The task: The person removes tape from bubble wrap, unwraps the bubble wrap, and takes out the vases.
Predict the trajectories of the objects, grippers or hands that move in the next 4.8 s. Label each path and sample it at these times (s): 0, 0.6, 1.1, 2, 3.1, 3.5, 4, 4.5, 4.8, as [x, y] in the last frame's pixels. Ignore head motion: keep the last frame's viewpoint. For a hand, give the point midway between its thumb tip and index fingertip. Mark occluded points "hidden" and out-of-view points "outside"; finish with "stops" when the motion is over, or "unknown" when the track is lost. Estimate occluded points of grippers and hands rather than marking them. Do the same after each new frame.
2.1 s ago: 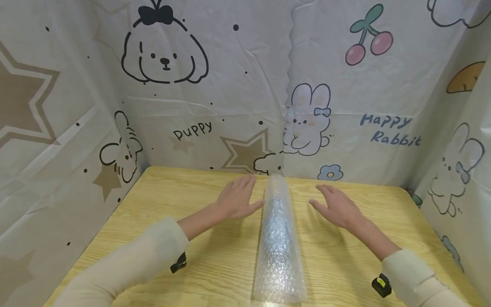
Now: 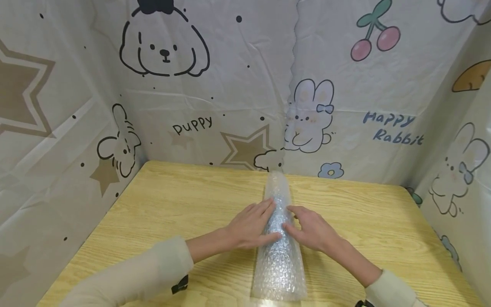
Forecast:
right hand: [278, 213] [281, 213] [284, 212] [279, 208] [283, 203] [278, 201] stops

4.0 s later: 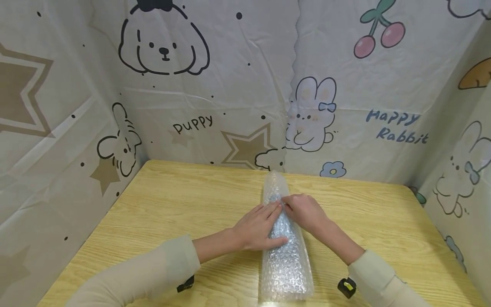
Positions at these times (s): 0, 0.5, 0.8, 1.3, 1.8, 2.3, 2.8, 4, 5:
clear bubble wrap sheet: [285, 238] [283, 238] [284, 237] [284, 237] [284, 238] [284, 238] [293, 238] stops
right hand: [276, 202] [275, 201] [277, 200] [278, 200] [281, 199] [290, 196] [303, 200] [303, 203] [271, 218]

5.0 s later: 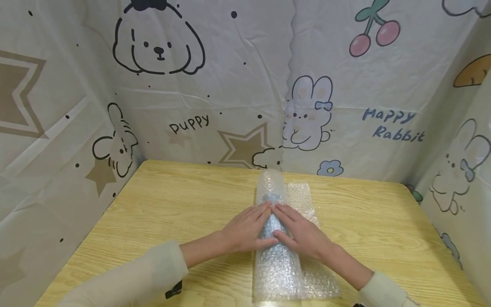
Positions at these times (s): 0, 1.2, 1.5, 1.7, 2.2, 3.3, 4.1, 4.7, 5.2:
clear bubble wrap sheet: [290, 238] [276, 238] [274, 238] [273, 238] [277, 237] stops
light blue ceramic vase: [274, 226] [259, 227] [256, 227] [255, 227] [256, 227] stops
left hand: [269, 220] [247, 221] [242, 222] [240, 223] [241, 226] [251, 214] [273, 216] [274, 220] [272, 215]
right hand: [267, 217] [243, 216] [237, 217] [234, 217] [259, 210] [279, 234] unknown

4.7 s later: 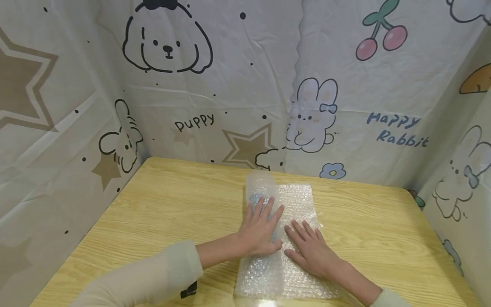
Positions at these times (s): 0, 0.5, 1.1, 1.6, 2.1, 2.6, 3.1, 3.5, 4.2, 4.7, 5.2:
clear bubble wrap sheet: [278, 239] [279, 239] [278, 239] [277, 237] [271, 237] [266, 236] [261, 236] [257, 237] stops
left hand: [276, 220] [274, 215] [260, 206] [249, 203] [227, 199] [209, 203] [200, 206] [194, 198] [197, 206] [211, 201] [243, 207]

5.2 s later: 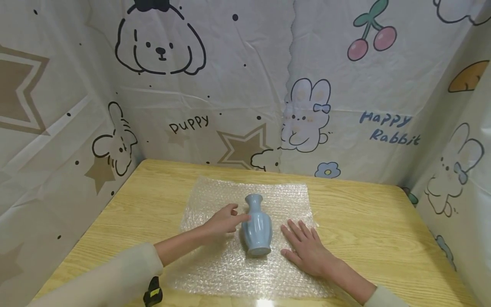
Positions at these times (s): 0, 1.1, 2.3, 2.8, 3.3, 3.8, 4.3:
light blue ceramic vase: [257, 226] [257, 227] [249, 199] [247, 181] [246, 169] [244, 164] [244, 162]
left hand: [238, 208] [252, 219] [246, 194] [244, 178] [242, 166] [239, 161] [240, 159]

